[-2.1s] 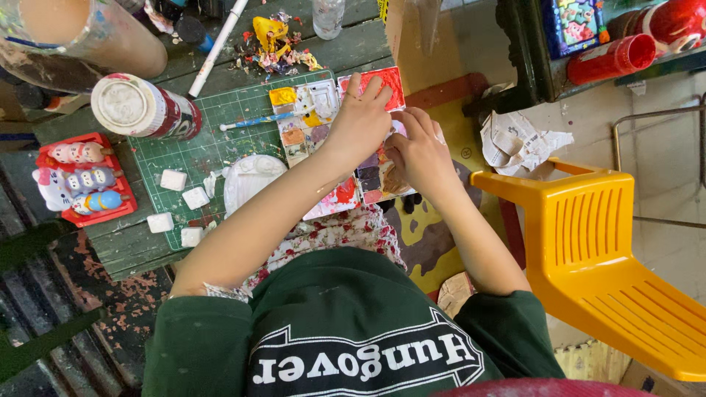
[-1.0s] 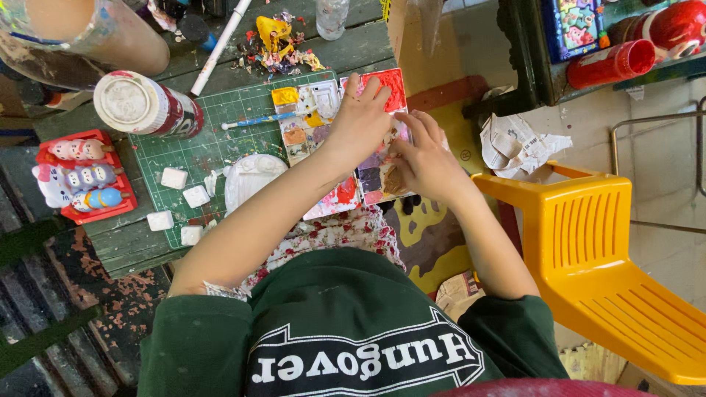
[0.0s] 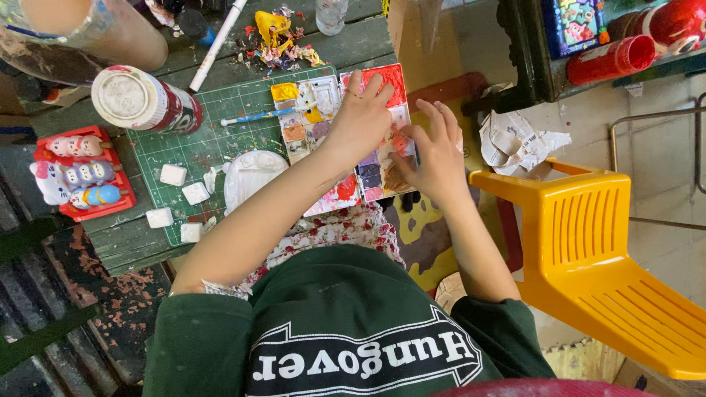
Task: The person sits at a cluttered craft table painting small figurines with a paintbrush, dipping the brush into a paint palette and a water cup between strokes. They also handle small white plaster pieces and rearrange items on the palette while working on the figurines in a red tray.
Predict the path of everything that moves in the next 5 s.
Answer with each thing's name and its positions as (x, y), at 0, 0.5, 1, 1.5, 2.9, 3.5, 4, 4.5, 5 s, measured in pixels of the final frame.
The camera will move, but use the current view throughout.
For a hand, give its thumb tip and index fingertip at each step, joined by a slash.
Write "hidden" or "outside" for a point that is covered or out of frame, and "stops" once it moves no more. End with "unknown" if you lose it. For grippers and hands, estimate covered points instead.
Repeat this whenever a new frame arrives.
pink scrap of dried paint: (399, 141) (408, 131) (404, 133) (402, 129) (403, 127) (418, 101) (319, 52) (283, 17) hidden
left hand: (375, 123)/(374, 121) (375, 123)/(374, 123) (374, 126)/(373, 125) (374, 125)/(373, 126) (378, 124)/(377, 122) (379, 128)/(381, 125) (290, 153)/(294, 141) (240, 170)/(237, 149) (253, 171)/(253, 151)
right hand: (398, 154)/(406, 132) (416, 136)/(423, 127) (403, 146)/(413, 131) (403, 137)/(411, 129) (406, 137)/(414, 125) (420, 116)/(427, 107) (316, 64)/(332, 53) (282, 23)/outside (362, 69)/(346, 65)

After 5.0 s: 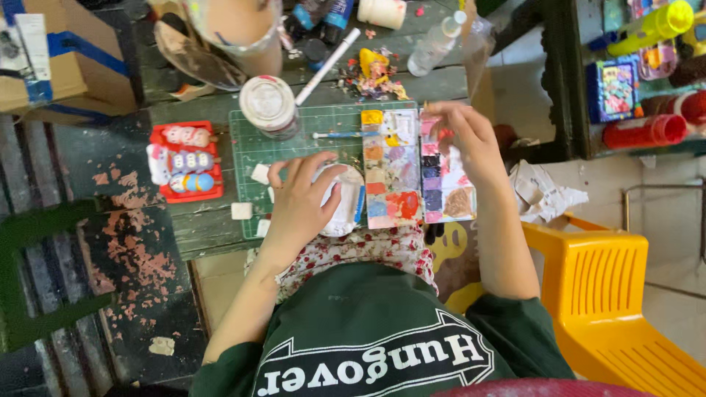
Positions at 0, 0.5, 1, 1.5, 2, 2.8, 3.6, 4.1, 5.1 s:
white cloth with red floral print: (355, 248) (355, 248) (355, 248) (355, 248) (353, 256) (343, 259) (347, 264) (352, 252) (352, 252)
left hand: (337, 187)/(343, 169) (410, 201)/(420, 185) (431, 190)/(438, 180) (438, 188)/(437, 184) (336, 228)/(356, 217) (305, 249)/(312, 234) (272, 263)/(275, 250) (389, 249)/(402, 237) (439, 208)/(448, 197)
right hand: (448, 113)/(433, 108) (486, 173)/(472, 166) (472, 188)/(466, 179) (478, 189)/(474, 178) (394, 264)/(394, 256) (405, 262)/(410, 244) (427, 261)/(429, 258) (497, 194)/(486, 179) (482, 192)/(469, 185)

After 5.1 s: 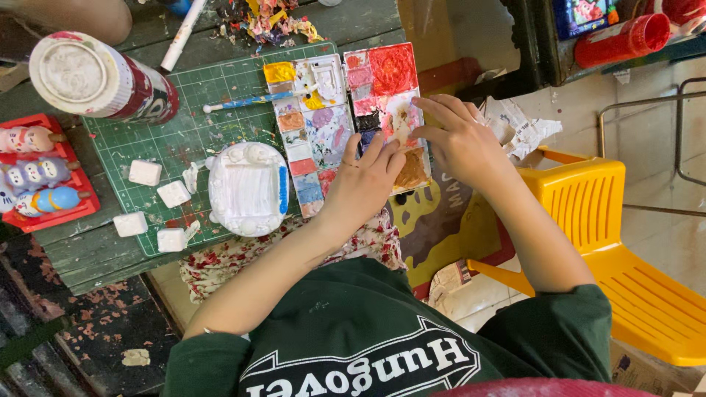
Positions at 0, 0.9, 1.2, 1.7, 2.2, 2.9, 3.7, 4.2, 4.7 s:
right hand: (433, 142)/(417, 136) (395, 135)/(394, 126) (400, 131)/(397, 121) (402, 136)/(398, 126) (415, 120)/(400, 106) (414, 118)/(396, 110) (410, 113)/(404, 104) (390, 116)/(394, 110) (411, 118)/(412, 100)

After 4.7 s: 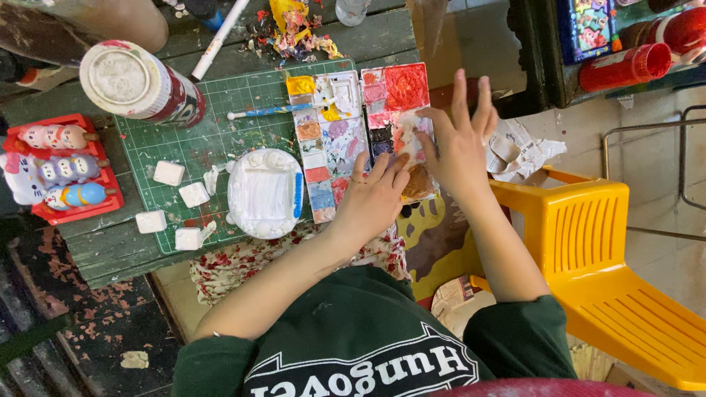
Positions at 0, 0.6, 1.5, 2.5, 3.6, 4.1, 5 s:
pink and yellow scrap of dried paint: hidden hidden (408, 138) (404, 121) (407, 128) (403, 126) (403, 125)
right hand: (422, 135)/(423, 118) (403, 136)/(407, 132) (402, 122)/(404, 114) (405, 117)/(407, 105) (413, 134)/(410, 125) (413, 128)/(410, 114) (408, 136)/(407, 118)

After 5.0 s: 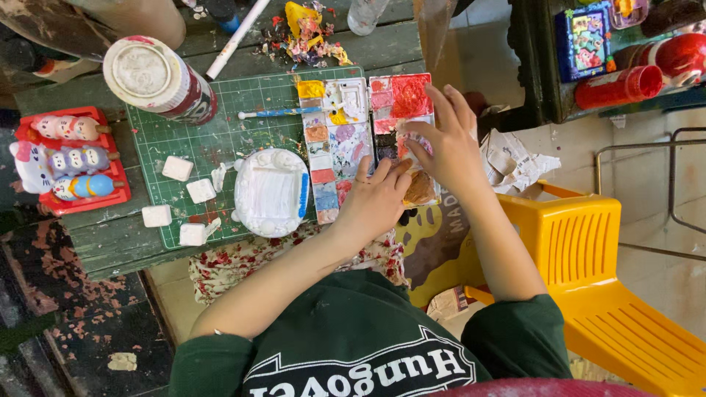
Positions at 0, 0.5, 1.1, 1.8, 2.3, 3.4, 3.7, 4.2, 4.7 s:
pink and yellow scrap of dried paint: (406, 135) (416, 150) (433, 148) (325, 45) (340, 44) (348, 49) (344, 34) stops
left hand: (397, 198)/(400, 181) (398, 198)/(402, 177) (398, 198)/(409, 173) (275, 173)/(279, 151) (273, 168)/(278, 146) (284, 168)/(290, 146) (281, 170)/(287, 150) (330, 189)/(335, 171) (358, 187)/(365, 171)
right hand: (410, 145)/(410, 128) (416, 159)/(418, 147) (443, 163)/(433, 147) (341, 50)/(315, 41) (346, 48)/(347, 40) (342, 36)/(362, 31) (371, 33)/(388, 22) (423, 144)/(420, 131) (408, 142)/(403, 120)

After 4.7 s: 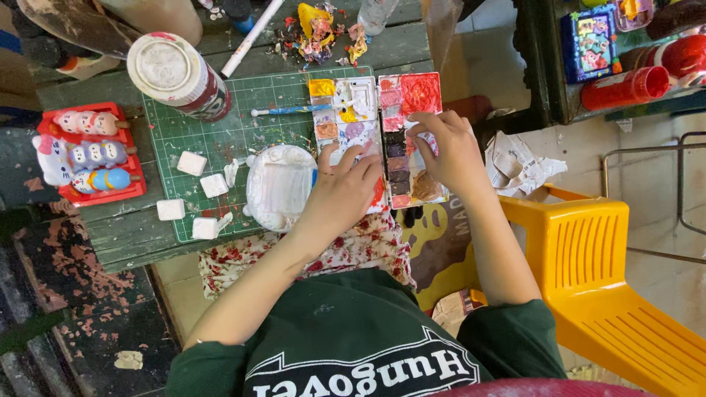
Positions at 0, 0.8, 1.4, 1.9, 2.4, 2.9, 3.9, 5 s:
left hand: (366, 185)/(374, 169) (349, 181)/(356, 158) (353, 174)/(359, 148) (209, 177)/(204, 156) (132, 222)/(131, 204) (105, 182)/(97, 177) outside outside
right hand: (416, 140)/(412, 118) (430, 152)/(424, 144) (425, 145)/(410, 137) (400, 121)/(400, 110) (284, 80)/(268, 67) (447, 110)/(440, 44) (481, 116)/(493, 78) (460, 143)/(464, 135)

